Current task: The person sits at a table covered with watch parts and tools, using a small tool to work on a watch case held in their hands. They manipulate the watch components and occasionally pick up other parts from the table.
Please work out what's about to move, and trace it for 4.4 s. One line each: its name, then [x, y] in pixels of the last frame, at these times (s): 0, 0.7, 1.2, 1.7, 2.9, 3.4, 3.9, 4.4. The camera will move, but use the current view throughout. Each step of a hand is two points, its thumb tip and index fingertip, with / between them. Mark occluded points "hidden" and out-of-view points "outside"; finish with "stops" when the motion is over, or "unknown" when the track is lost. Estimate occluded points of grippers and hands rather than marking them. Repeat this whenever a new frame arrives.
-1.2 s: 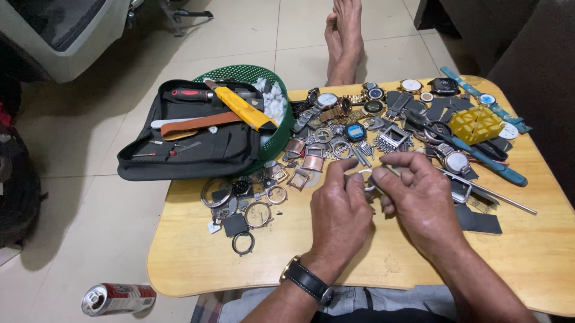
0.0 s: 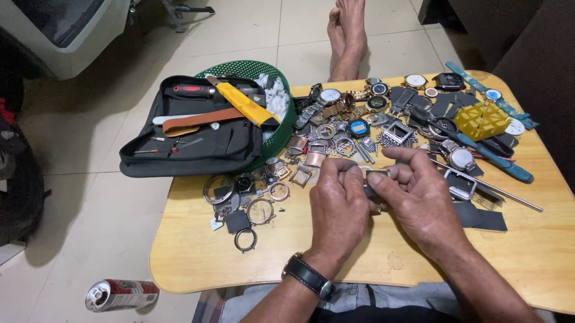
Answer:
small dark sandpaper piece: [370, 188] [373, 181] [373, 176] [378, 174] [375, 174] [379, 175] [382, 175] [371, 190]
left hand: [351, 171]/[358, 166] [351, 173]/[360, 167] [356, 175]/[364, 171] [362, 177]/[369, 166] [363, 178]/[360, 168] [363, 177]/[361, 157] [370, 178]/[374, 169] [358, 173]/[361, 165]
right hand: [375, 176]/[388, 153] [377, 169]/[389, 155] [374, 182]/[387, 157] [384, 172]/[392, 157] [378, 168]/[381, 159] [385, 172]/[388, 154] [389, 168]/[382, 156] [374, 184]/[381, 161]

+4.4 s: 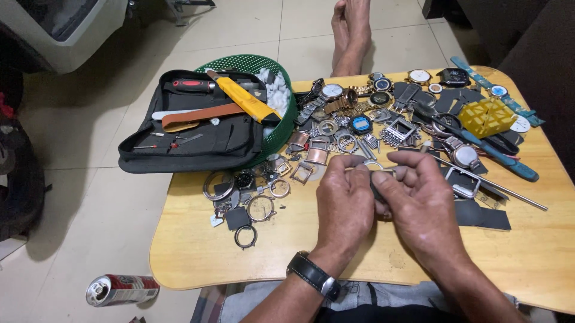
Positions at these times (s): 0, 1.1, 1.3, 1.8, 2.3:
small dark sandpaper piece: [376, 188] [388, 174] [380, 190] [381, 178] [385, 171]
left hand: [364, 170]/[367, 162] [375, 174]/[376, 172] stops
right hand: [380, 182]/[388, 158] [393, 169]/[402, 154] [386, 182]/[397, 159] [387, 174]/[396, 155] [389, 168]/[391, 153]

